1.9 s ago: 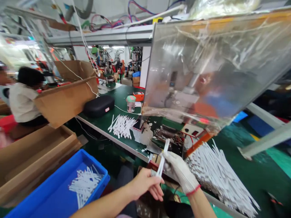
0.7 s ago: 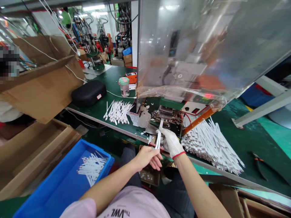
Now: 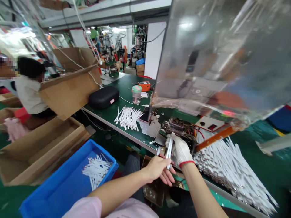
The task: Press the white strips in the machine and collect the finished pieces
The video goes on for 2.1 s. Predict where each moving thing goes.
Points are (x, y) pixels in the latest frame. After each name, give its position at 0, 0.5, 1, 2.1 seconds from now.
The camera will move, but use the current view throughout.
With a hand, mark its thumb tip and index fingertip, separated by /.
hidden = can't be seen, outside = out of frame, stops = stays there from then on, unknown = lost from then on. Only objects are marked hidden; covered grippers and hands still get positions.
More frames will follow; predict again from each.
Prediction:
pair of white strips: (170, 151) (169, 151) (170, 151) (160, 180)
left hand: (173, 156)/(173, 173) (172, 157)/(173, 172) (172, 159)/(173, 172) (148, 199)/(145, 212)
right hand: (170, 133)/(169, 135) (169, 132)/(168, 135) (169, 132)/(169, 135) (207, 180)/(207, 189)

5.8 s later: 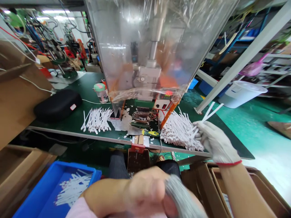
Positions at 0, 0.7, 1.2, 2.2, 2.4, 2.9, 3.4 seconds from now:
pair of white strips: (207, 117) (157, 138) (146, 136) (141, 135) stops
left hand: (171, 180)/(185, 196) (153, 157)/(150, 164) (148, 154)/(149, 158) (145, 148)/(146, 156) stops
right hand: (193, 124)/(193, 126) (150, 145)/(150, 148) (144, 135)/(146, 140) (139, 132)/(140, 135) (139, 132)/(140, 135) (140, 136)/(139, 138) (147, 130)/(145, 131)

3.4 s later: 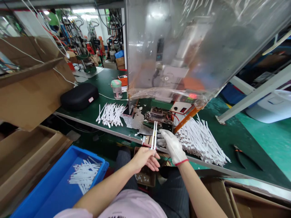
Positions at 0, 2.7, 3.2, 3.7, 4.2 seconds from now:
pair of white strips: hidden (226, 138) (190, 142) (168, 139) (153, 137)
left hand: (158, 148)/(158, 158) (112, 133)/(110, 137) (172, 163)/(170, 166) (167, 160)/(164, 165) (158, 153)/(157, 158)
right hand: (160, 131)/(159, 132) (220, 143)/(227, 147) (180, 145)/(180, 149) (161, 144)/(161, 149) (152, 133)/(150, 136)

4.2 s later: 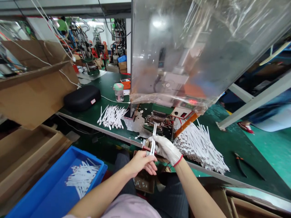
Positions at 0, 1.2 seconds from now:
left hand: (158, 156)/(156, 161) (157, 148)/(158, 160)

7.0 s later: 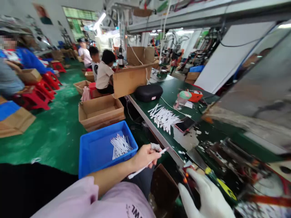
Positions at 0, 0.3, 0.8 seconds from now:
left hand: (164, 155)/(162, 155) (165, 157)/(165, 155) (167, 161)/(168, 158)

